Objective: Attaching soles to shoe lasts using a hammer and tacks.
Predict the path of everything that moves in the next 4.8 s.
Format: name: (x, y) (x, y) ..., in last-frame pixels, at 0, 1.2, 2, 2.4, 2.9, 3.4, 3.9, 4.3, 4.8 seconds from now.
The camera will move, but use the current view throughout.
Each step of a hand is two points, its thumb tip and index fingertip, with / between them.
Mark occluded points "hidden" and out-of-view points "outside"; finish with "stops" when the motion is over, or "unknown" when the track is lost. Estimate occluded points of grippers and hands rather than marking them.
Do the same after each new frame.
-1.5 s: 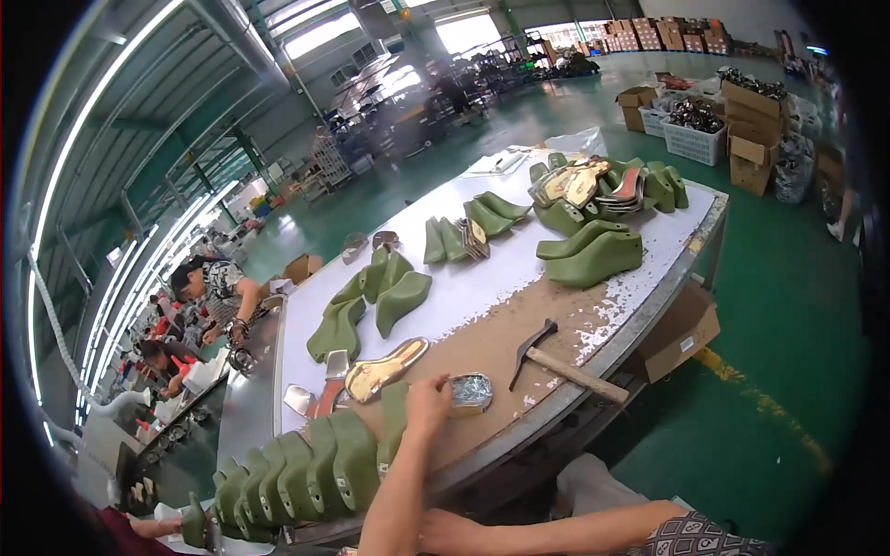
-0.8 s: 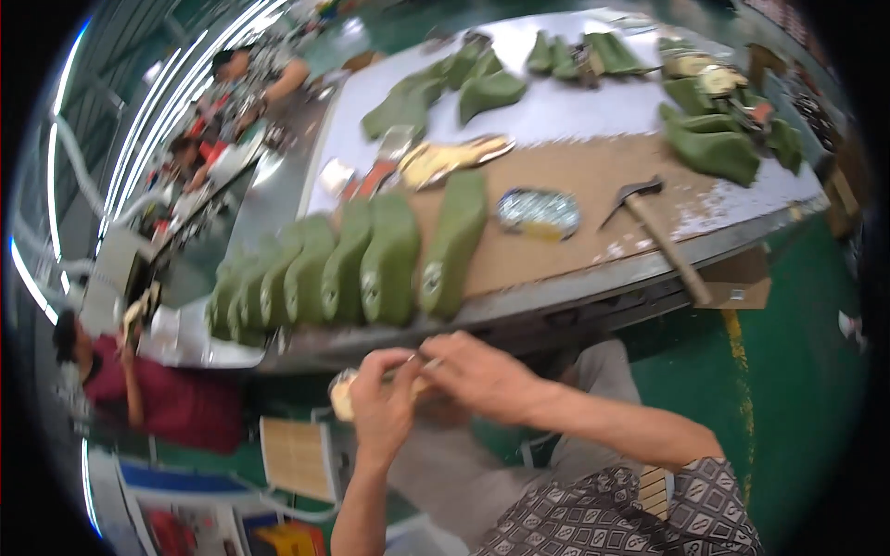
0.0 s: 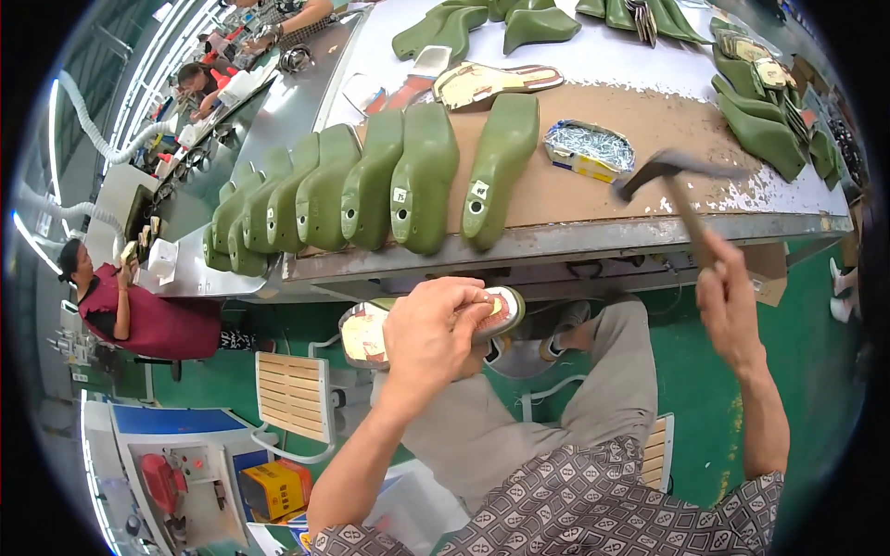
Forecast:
wooden-handled hammer: (684, 206) (589, 274) (540, 254) (574, 244) (550, 278) (666, 226) (715, 182) stops
small box of tacks: (588, 150) (588, 150) (588, 150) (588, 150) (588, 150) (588, 150) (573, 149) (613, 124) (631, 124)
green shoe last with insole: (431, 325) (427, 323) (428, 324) (428, 325) (425, 327) (426, 325) (481, 151) (569, 169) (578, 160)
left hand: (479, 307)/(477, 300) (468, 345)/(456, 296) unknown
right hand: (705, 277)/(702, 237) (644, 353)/(633, 295) (618, 327)/(602, 260) (611, 347)/(603, 283) (590, 358)/(587, 296) (681, 276)/(683, 238) (574, 180)/(583, 124) (607, 153)/(614, 119) (623, 161)/(631, 127)

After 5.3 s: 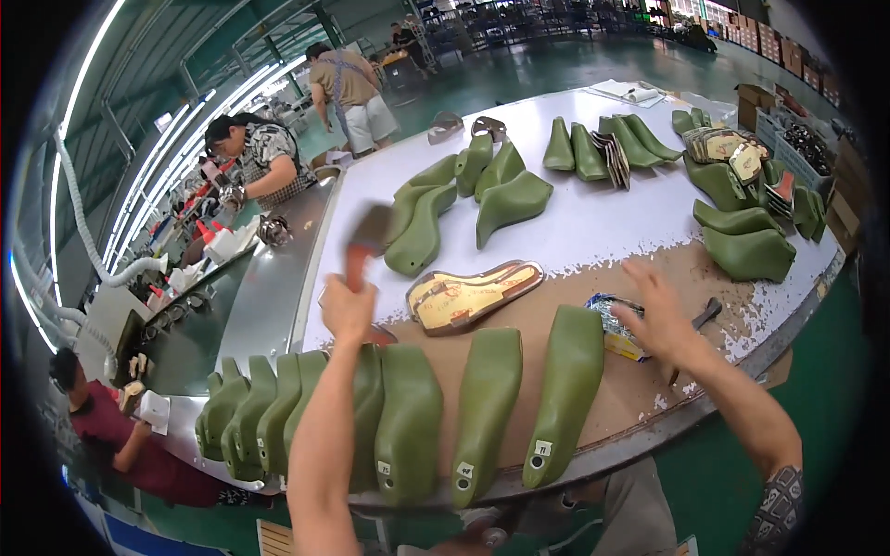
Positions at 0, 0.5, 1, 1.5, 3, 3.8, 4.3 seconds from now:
pair of green shoe lasts: (248, 414) (248, 414) (248, 414) (248, 414) (248, 414) (248, 414) (222, 397)
pair of green shoe lasts: (216, 413) (216, 413) (216, 413) (216, 413) (216, 404) (169, 422) (169, 422)
red and grey insole: (362, 253) (257, 435) (328, 455) (500, 444) hidden hidden hidden
green shoe last: (419, 234) (419, 234) (440, 240) (472, 228) stops
left hand: (368, 286)/(339, 283) (286, 454)/(295, 433) (343, 490)/(382, 480) (477, 503)/(511, 456) (235, 418)/(216, 423) (232, 446)/(208, 433) (234, 412)/(216, 416)
right hand: (618, 312)/(626, 272) (434, 260)/(422, 238) (431, 263)/(431, 243) (526, 536)/(517, 503) (665, 406)/(673, 379) (680, 412)/(696, 380) (659, 415)/(667, 387)

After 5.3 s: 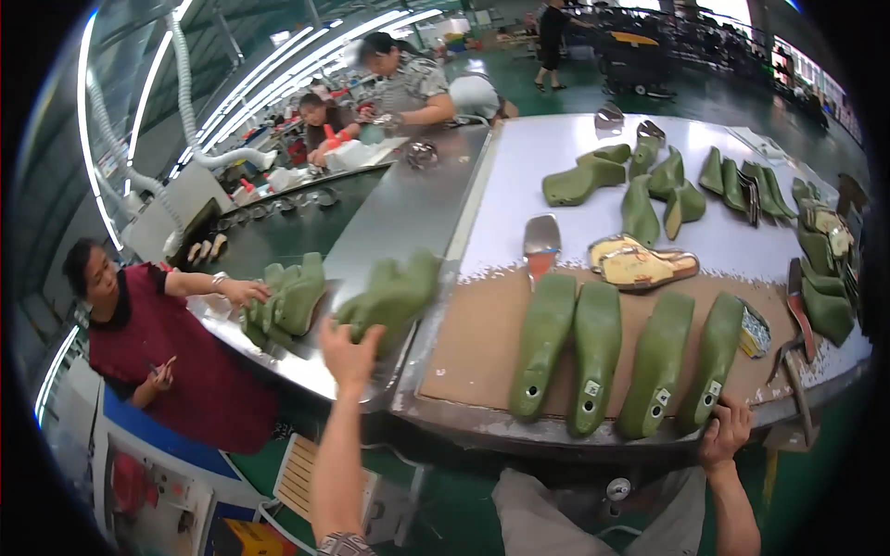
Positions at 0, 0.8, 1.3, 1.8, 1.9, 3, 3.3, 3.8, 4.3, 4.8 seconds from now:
green shoe last with insole: (713, 359) (713, 359) (713, 359) (713, 359) (725, 352) (432, 335) (432, 335) (432, 335) (432, 335) (377, 302)
green shoe last with insole: (656, 364) (656, 364) (656, 364) (656, 364) (681, 330) (401, 314) (401, 314) (401, 314) (401, 314) (348, 289)
pair of green shoe lasts: (570, 350) (576, 325) (377, 297) (369, 301) (369, 301) (369, 301) (369, 301) (369, 301) (313, 294) (310, 294)
pair of green shoe lasts: (388, 302) (347, 289) (347, 289) (347, 289) (347, 289) (317, 290) (310, 287) (272, 299) stops
left hand: (378, 331)/(351, 323) (576, 374)/(538, 360) (368, 325)/(338, 328) (714, 422)/(689, 387) (708, 407)/(686, 381) (314, 322)/(295, 318) (308, 301)/(281, 306) (348, 307)/(328, 294) (313, 298)/(286, 297) (372, 325)/(330, 302)
right hand: (715, 418)/(717, 409) (714, 419)/(716, 407) (712, 420)/(716, 406) (713, 418)/(715, 407) (711, 415)/(712, 406) (730, 421)/(730, 410) (748, 418)/(747, 406) (744, 423)/(744, 411) (722, 423)/(723, 415) (709, 422)/(712, 410)

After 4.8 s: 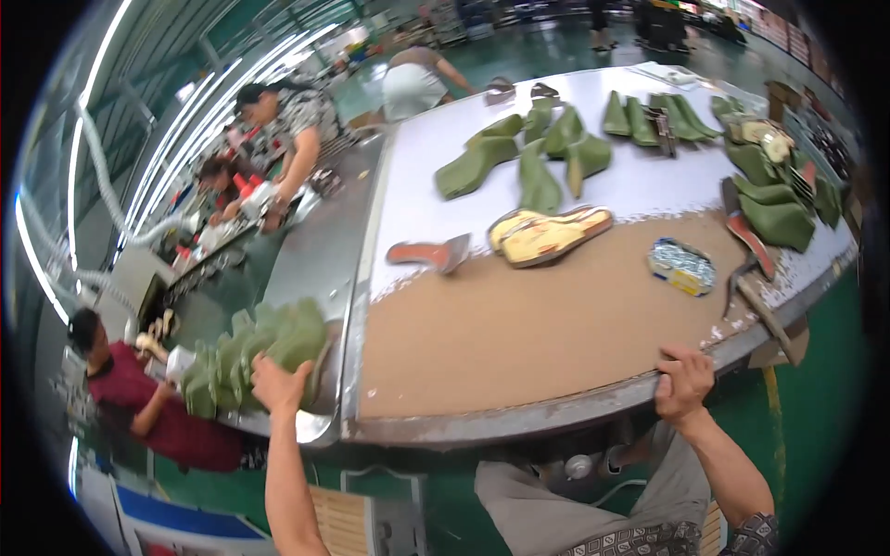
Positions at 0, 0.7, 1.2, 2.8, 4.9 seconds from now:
red and grey insole: (430, 253) (445, 220) (575, 223) (516, 287) hidden
stack of yellow-backed insoles: (548, 235) (548, 235) (556, 242) (575, 293) (575, 293)
left hand: (307, 367)/(265, 357) (454, 251)/(436, 239) (548, 249)/(534, 228) (537, 291)/(499, 278) (507, 161)/(485, 130)
right hand: (664, 376)/(666, 363) (658, 386)/(657, 376) (653, 384)/(655, 375) (762, 223)/(758, 225) (609, 412)/(591, 392)

